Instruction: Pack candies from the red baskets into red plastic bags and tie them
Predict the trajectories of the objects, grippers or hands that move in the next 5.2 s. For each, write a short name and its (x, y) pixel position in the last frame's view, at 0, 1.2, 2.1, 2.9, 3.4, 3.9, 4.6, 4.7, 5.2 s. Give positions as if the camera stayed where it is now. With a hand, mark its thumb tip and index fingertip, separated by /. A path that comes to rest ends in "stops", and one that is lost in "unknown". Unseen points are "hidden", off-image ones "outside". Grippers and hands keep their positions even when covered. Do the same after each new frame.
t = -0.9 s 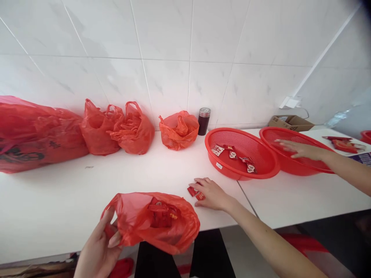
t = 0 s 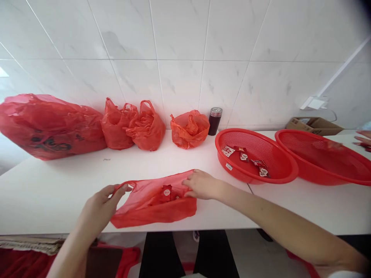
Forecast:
red plastic bag: (155, 202) (158, 174) (183, 175) (183, 168) (174, 165) (186, 191) (179, 197) (178, 204) (176, 193)
right hand: (183, 195)/(184, 187) (223, 134)/(212, 135) (211, 177)/(210, 167) (198, 146)/(205, 136) (211, 136)/(208, 139) (214, 144)/(208, 143) (206, 144)/(201, 144) (196, 149)/(190, 149) (194, 168)/(191, 169)

